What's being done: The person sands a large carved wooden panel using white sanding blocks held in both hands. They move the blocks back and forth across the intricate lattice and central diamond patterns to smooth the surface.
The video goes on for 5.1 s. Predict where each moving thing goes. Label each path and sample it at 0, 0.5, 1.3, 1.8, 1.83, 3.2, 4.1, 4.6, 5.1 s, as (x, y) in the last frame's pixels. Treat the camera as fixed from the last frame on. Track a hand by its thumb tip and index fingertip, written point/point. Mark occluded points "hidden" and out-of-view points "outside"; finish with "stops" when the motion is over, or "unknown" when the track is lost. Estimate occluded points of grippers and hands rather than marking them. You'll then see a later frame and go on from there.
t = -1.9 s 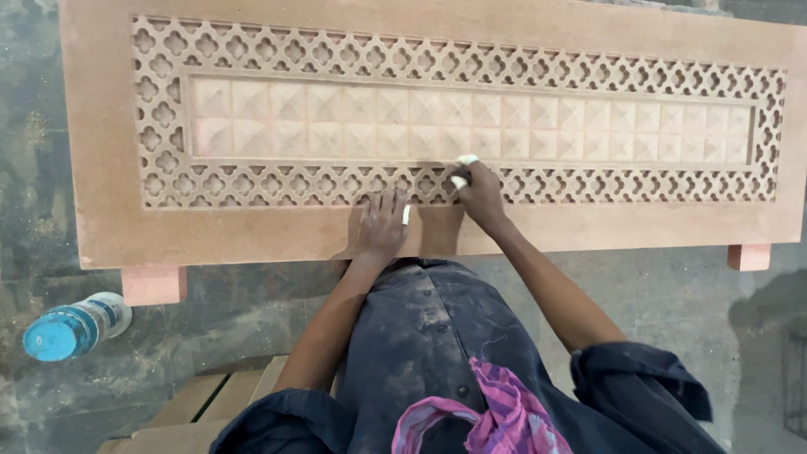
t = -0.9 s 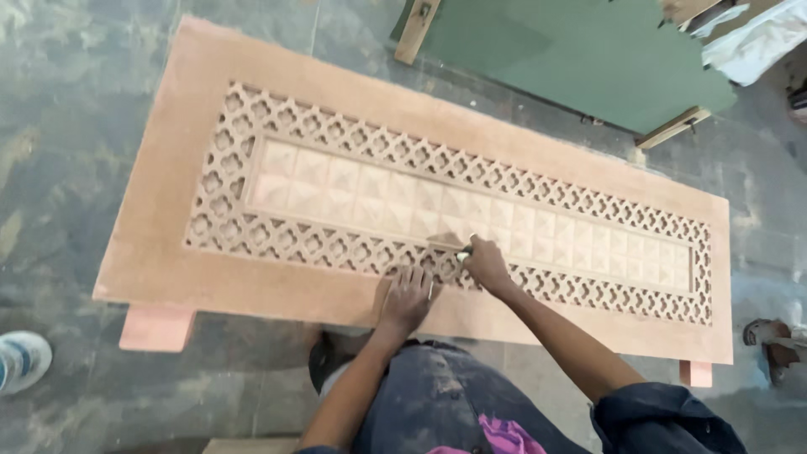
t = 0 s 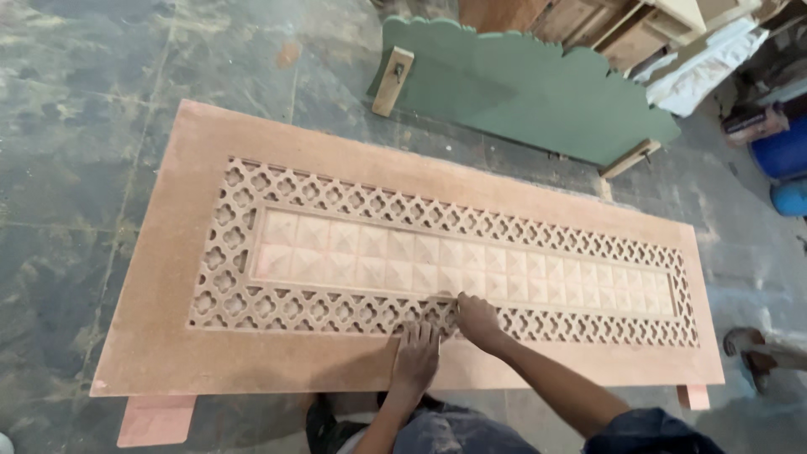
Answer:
small dark folded sandpaper piece: hidden hidden (524, 332) (513, 340) (512, 339) (498, 353) (497, 338) hidden hidden
left hand: (431, 343)/(431, 321) (438, 345)/(432, 326) (459, 347)/(454, 324) (460, 343)/(453, 326) (460, 342)/(453, 325) (454, 341)/(447, 323) (468, 337)/(456, 310) (609, 307)/(601, 266) (649, 332)/(636, 331)
right hand: (458, 308)/(463, 303) (454, 306)/(460, 302) (523, 336)/(521, 331) (512, 344)/(511, 342) (511, 343)/(511, 341) (494, 355)/(496, 346) (495, 353)/(496, 345) (491, 348)/(492, 332) (503, 343)/(506, 336)

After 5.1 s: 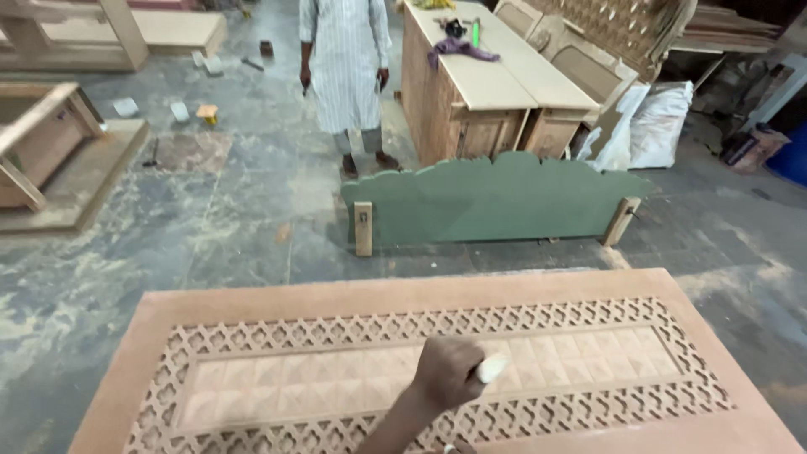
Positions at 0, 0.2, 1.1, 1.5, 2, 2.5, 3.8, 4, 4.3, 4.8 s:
small dark folded sandpaper piece: hidden hidden hidden hidden hidden hidden (479, 394) (470, 397) (458, 410) hidden
left hand: (485, 363)/(472, 365) (418, 376)/(417, 367) (396, 431)/(388, 407) (393, 433)/(387, 407) (394, 416)/(385, 393) (406, 385)/(398, 365) (424, 435)/(420, 411) (429, 431)/(421, 406) (428, 437)/(422, 408) (428, 440)/(420, 408)
right hand: (446, 424)/(448, 415) (458, 415)/(462, 412) (442, 434)/(431, 419) (443, 428)/(436, 417) (437, 411)/(433, 405) (433, 397)/(424, 382) (475, 398)/(473, 392) (470, 405)/(466, 396) (466, 415)/(457, 409) (466, 418)/(446, 398)

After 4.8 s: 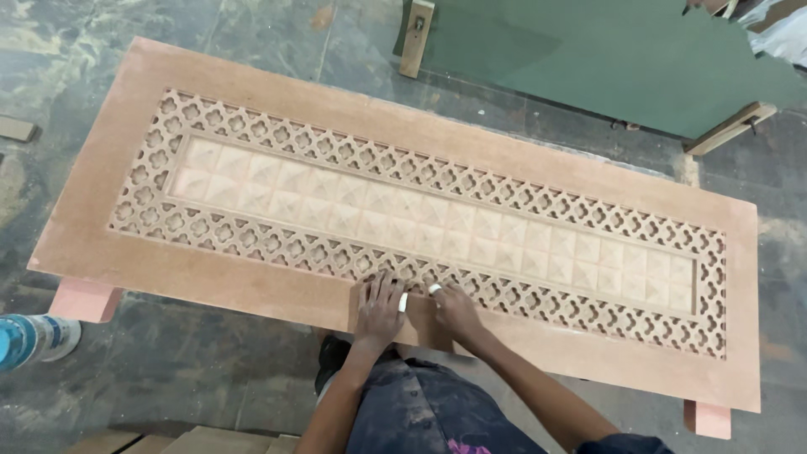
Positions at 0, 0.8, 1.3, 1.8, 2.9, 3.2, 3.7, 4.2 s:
right hand: (442, 304)/(430, 281) (443, 294)/(430, 273) (440, 304)/(430, 283) (437, 309)/(432, 292) (456, 309)/(450, 295) (461, 307)/(453, 296) (446, 302)/(434, 285) (443, 301)/(433, 287)

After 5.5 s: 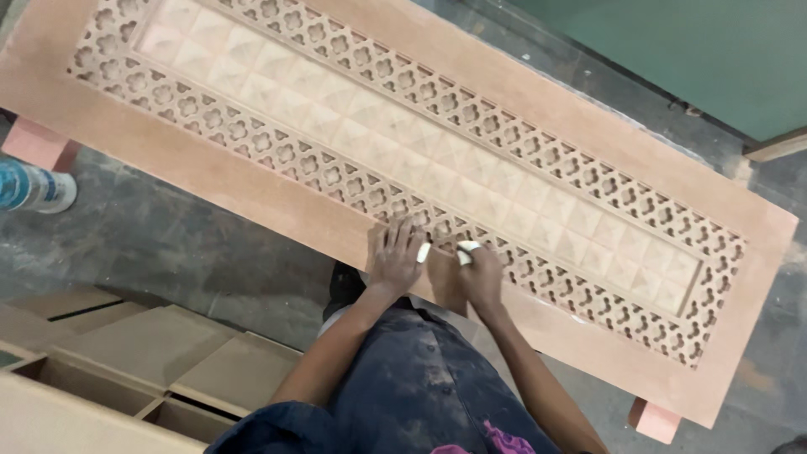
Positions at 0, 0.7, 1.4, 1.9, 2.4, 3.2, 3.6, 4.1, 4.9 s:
small dark folded sandpaper piece: (464, 251) (446, 253) (445, 253) (445, 254) (503, 266) (465, 261) (465, 259) (497, 268) (488, 268)
right hand: (465, 255)/(460, 246) (446, 263)/(439, 247) (439, 262)/(437, 253) (439, 261)/(438, 252) (497, 268)/(502, 260) (471, 268)/(464, 252) (473, 269)/(466, 256) (495, 272)/(495, 262) (492, 285)/(484, 262)

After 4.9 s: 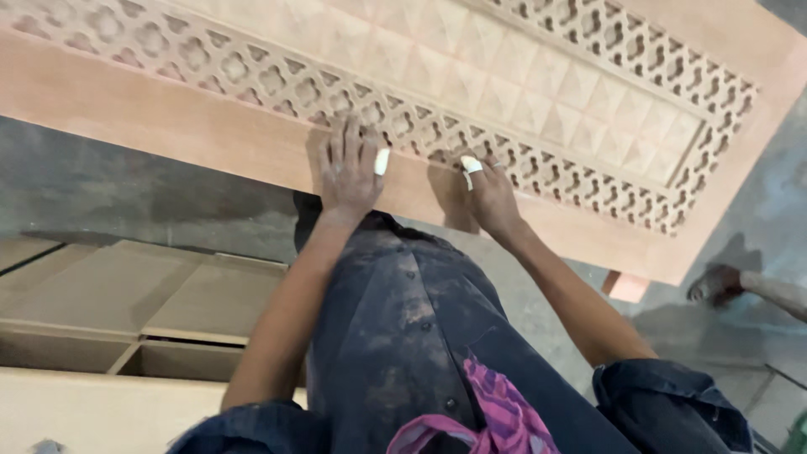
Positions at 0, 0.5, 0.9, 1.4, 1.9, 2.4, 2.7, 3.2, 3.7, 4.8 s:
small dark folded sandpaper piece: (465, 172) (504, 181) (482, 180) (484, 192) (509, 192) (508, 190) (511, 185) (564, 192) (535, 199) (528, 193)
left hand: (381, 157)/(372, 133) (380, 161)/(375, 138) (384, 157)/(375, 134) (410, 185)/(406, 152) (471, 182)/(476, 153) (470, 181)/(475, 151) (470, 183)/(478, 150) (467, 178)/(476, 147) (476, 181)/(478, 151) (467, 182)/(473, 151)
right hand: (470, 190)/(461, 165) (496, 186)/(495, 173) (497, 198)/(489, 172) (490, 201)/(488, 180) (513, 205)/(513, 189) (515, 205)/(515, 184) (517, 200)/(517, 176) (555, 195)/(562, 188) (531, 216)/(530, 194) (531, 199)/(533, 186)

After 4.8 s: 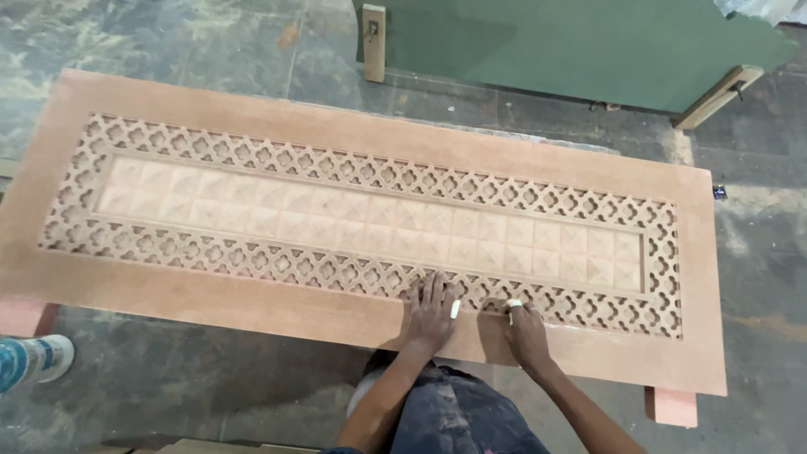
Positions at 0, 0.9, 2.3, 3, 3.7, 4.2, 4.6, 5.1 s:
small dark folded sandpaper piece: (509, 309) (506, 346) hidden hidden hidden hidden (558, 315) (555, 316)
left hand: (452, 308)/(449, 283) (497, 354)/(502, 348) (508, 323)/(509, 316) (532, 325)/(537, 317) (533, 323)/(535, 313) (531, 324)/(533, 318) (547, 317)/(553, 310) (558, 330)/(562, 318)
right hand: (515, 314)/(511, 302) (516, 355)/(525, 337) (578, 334)/(585, 322) (575, 333)/(583, 323) (572, 331)/(583, 318) (568, 333)/(581, 318) (571, 337)/(584, 321) (575, 337)/(582, 320)

